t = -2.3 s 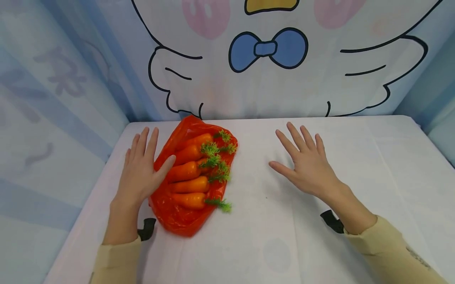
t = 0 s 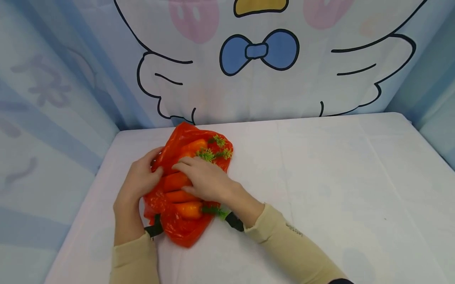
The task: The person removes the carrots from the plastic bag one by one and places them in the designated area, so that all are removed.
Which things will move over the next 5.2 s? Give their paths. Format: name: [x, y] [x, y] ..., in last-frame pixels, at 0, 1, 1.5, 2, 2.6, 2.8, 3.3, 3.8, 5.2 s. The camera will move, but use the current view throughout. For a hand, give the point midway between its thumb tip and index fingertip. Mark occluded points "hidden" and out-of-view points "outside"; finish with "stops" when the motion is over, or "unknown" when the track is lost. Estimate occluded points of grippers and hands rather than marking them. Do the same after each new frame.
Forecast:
orange carrot with green top: [177, 181] [175, 182] [176, 179] [181, 171] [192, 159] [196, 156] [212, 144] [225, 139] [258, 139]
right hand: [180, 179] [180, 181] [183, 177] [191, 168] [205, 157] [210, 154] [225, 145] [238, 138] [268, 139]

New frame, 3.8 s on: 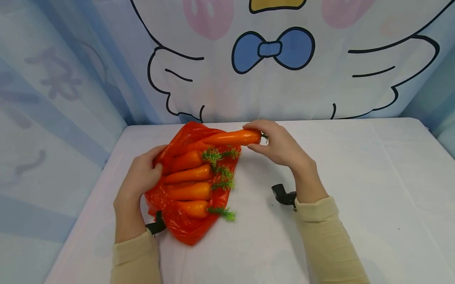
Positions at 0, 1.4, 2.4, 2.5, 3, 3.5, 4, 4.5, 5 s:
orange carrot with green top: [236, 138] [268, 140] stops
right hand: [248, 138] [278, 140] [279, 140] [279, 139] [277, 132] [264, 128] [247, 132] [221, 140] [202, 143]

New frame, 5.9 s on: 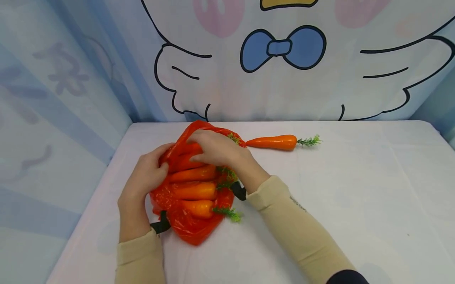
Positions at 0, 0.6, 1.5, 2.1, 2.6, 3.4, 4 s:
orange carrot with green top: [187, 161] [189, 160] [191, 159] [200, 157] [215, 154] [237, 153] [252, 152]
right hand: [192, 152] [193, 159] [199, 157] [210, 155] [228, 152] [248, 154] [261, 152]

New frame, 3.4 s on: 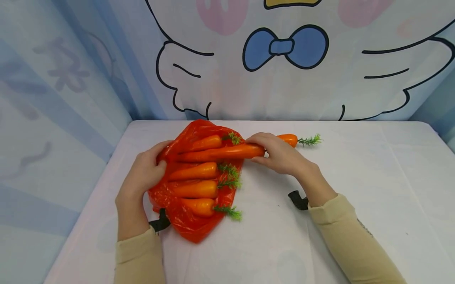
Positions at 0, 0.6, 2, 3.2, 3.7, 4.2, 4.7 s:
orange carrot with green top: [239, 151] [254, 150] [274, 149] [278, 157] stops
right hand: [249, 152] [263, 151] [285, 150] [288, 157] stops

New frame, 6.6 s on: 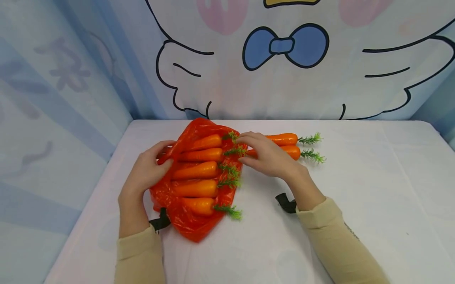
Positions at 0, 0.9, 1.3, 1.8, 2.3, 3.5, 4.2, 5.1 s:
orange carrot with green top: [198, 189] [198, 189] [198, 189] [196, 188] [196, 189] [196, 188] [199, 182] [207, 171]
right hand: [238, 152] [210, 167] [204, 178] [199, 185] [201, 191] [203, 188] [208, 182] [218, 173]

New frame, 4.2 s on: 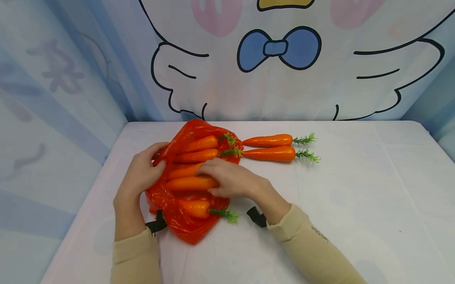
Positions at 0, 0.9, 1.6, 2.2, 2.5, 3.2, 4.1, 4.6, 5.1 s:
orange carrot with green top: [195, 183] [203, 173] [223, 164] [247, 164] [257, 163] [268, 169] [269, 170] [268, 170] hidden
right hand: [205, 183] [214, 174] [235, 167] [258, 166] [269, 165] [278, 170] stops

